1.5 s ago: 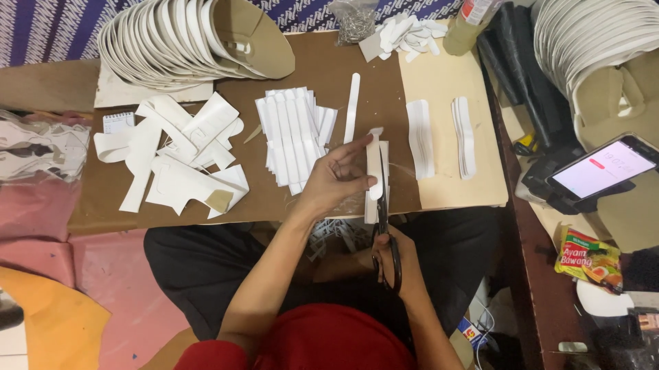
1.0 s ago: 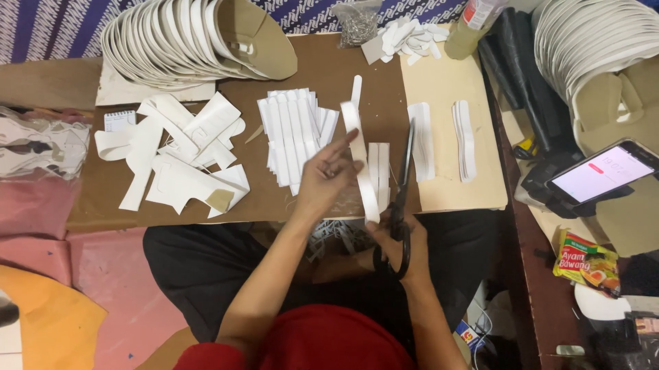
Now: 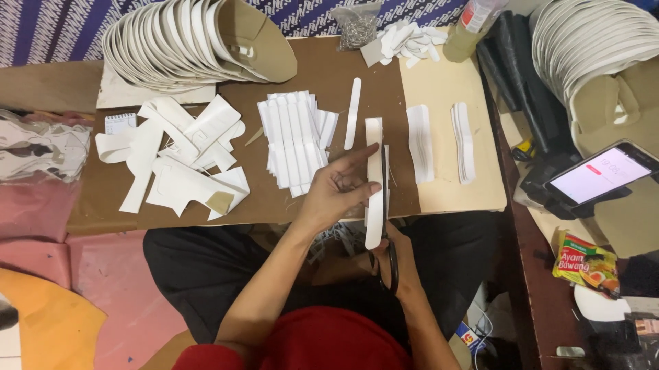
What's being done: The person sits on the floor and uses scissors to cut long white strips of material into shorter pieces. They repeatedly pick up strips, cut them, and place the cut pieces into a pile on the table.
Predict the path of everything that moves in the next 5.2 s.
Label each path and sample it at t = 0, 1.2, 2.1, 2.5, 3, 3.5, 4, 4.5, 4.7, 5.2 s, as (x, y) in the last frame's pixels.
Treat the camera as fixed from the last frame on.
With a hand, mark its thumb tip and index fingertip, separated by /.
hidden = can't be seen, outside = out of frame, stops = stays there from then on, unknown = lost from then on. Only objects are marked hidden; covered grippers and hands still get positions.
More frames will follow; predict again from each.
black scissors: (385, 221) (383, 223) (387, 219) (389, 222) (391, 223) (389, 229) (388, 221) (395, 182) (403, 184) (417, 195)
narrow white strip: (375, 185) (372, 203) (375, 184) (375, 185) (363, 188) (357, 184) (343, 189) (359, 178) (349, 130) (354, 107)
left hand: (374, 192)/(369, 158) (376, 161)/(370, 164) (380, 176)/(381, 176) (386, 181)/(386, 181) (385, 188)/(384, 184) (375, 193)/(369, 190) (350, 183)/(356, 187) (359, 177)/(357, 172) (352, 130)/(344, 126) (354, 111)/(344, 109)
right hand: (375, 233)/(365, 239) (379, 245)/(367, 251) (396, 249)/(372, 247) (376, 231)/(369, 241) (373, 244)/(368, 241) (409, 259)/(372, 253) (391, 242)/(383, 253) (355, 196)/(377, 197) (370, 193)/(383, 200) (385, 202)/(395, 209)

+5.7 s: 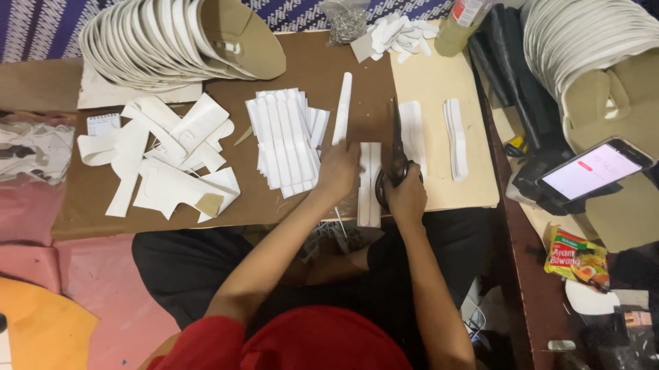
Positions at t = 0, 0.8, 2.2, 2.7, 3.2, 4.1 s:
black scissors: (397, 159) (372, 208) (430, 203) (368, 248) stops
wide white double-strip piece: (370, 184) (370, 184) (374, 183) (323, 159) (331, 170) (334, 174)
left hand: (363, 168)/(356, 156) (324, 248)/(318, 240) (374, 200)/(358, 153) (339, 189)/(340, 155) (343, 202)/(347, 161) (348, 204)/(350, 164)
right hand: (387, 177)/(405, 171) (364, 229)/(376, 218) (383, 205)/(406, 208) (363, 275)/(349, 256) (360, 270)/(342, 261) (373, 272)/(349, 271)

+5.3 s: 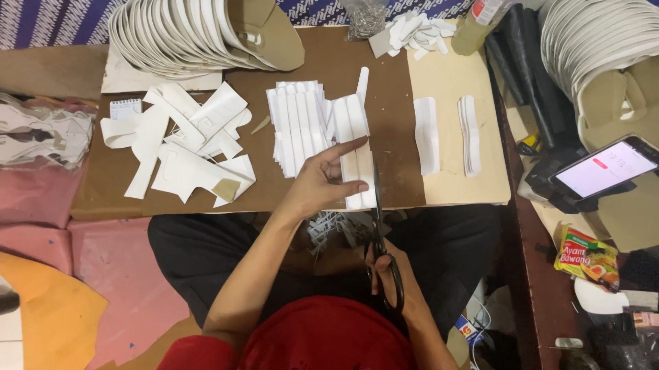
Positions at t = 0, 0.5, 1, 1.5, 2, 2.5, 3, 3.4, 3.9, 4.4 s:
black scissors: (379, 232) (382, 232) (381, 231) (382, 229) (387, 219) (387, 218) (393, 221) (391, 220) (389, 222) (394, 216)
wide white double-strip piece: (354, 152) (359, 156) (357, 156) (355, 158) (370, 178) (371, 180) (374, 202) (372, 204) (355, 195) (358, 203)
left hand: (367, 186)/(366, 141) (371, 193)/(370, 145) (370, 193)/(368, 142) (356, 164)/(360, 136) (376, 188)/(375, 163) (379, 191)/(377, 160) (378, 185)/(375, 146) (380, 191)/(380, 150) (371, 176)/(374, 161) (380, 188)/(382, 175)
right hand: (385, 262)/(371, 269) (386, 258)/(371, 265) (378, 253)/(374, 266) (382, 255)/(370, 257) (387, 237)/(362, 225) (387, 234)/(367, 241) (392, 243)/(374, 211) (387, 245)/(366, 236) (381, 240)/(379, 252) (376, 245)/(370, 233)

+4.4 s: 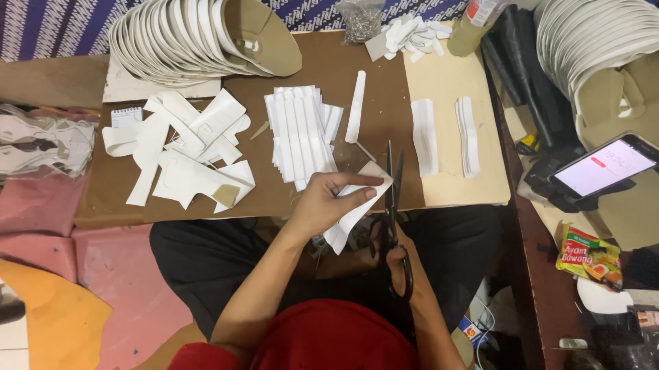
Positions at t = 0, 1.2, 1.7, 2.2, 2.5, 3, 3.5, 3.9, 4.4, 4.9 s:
black scissors: (392, 218) (395, 232) (401, 232) (408, 218) (410, 213) (413, 210) (410, 209) (411, 207) (383, 222) (383, 222)
wide white double-strip piece: (356, 206) (341, 198) (373, 165) (386, 141) (386, 141) (386, 141) (386, 141) (386, 141) (367, 143) (369, 147)
left hand: (378, 191)/(379, 178) (365, 198)/(375, 192) (384, 183)/(371, 146) (357, 194)/(348, 185) (366, 214)/(366, 213) (364, 155)/(365, 151) (367, 159)/(369, 152) (367, 196)/(367, 196) (374, 168)/(364, 150) (381, 180)/(369, 158)
right hand: (375, 248)/(369, 236) (392, 251)/(380, 257) (417, 257)/(396, 271) (430, 229)/(387, 246) (430, 225)/(389, 242) (432, 222)/(391, 240) (429, 219)/(389, 237) (432, 219)/(390, 237) (389, 235)/(360, 253) (376, 239)/(358, 233)

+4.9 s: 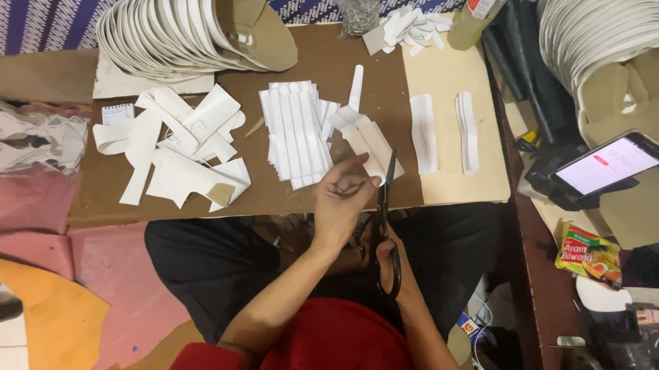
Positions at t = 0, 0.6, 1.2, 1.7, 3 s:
wide white double-strip piece: (368, 144) (378, 149) (382, 158) stops
right hand: (375, 238)/(357, 231) (378, 243)/(365, 228) (393, 253)/(364, 250) (389, 250)/(374, 259) (362, 247)/(361, 256)

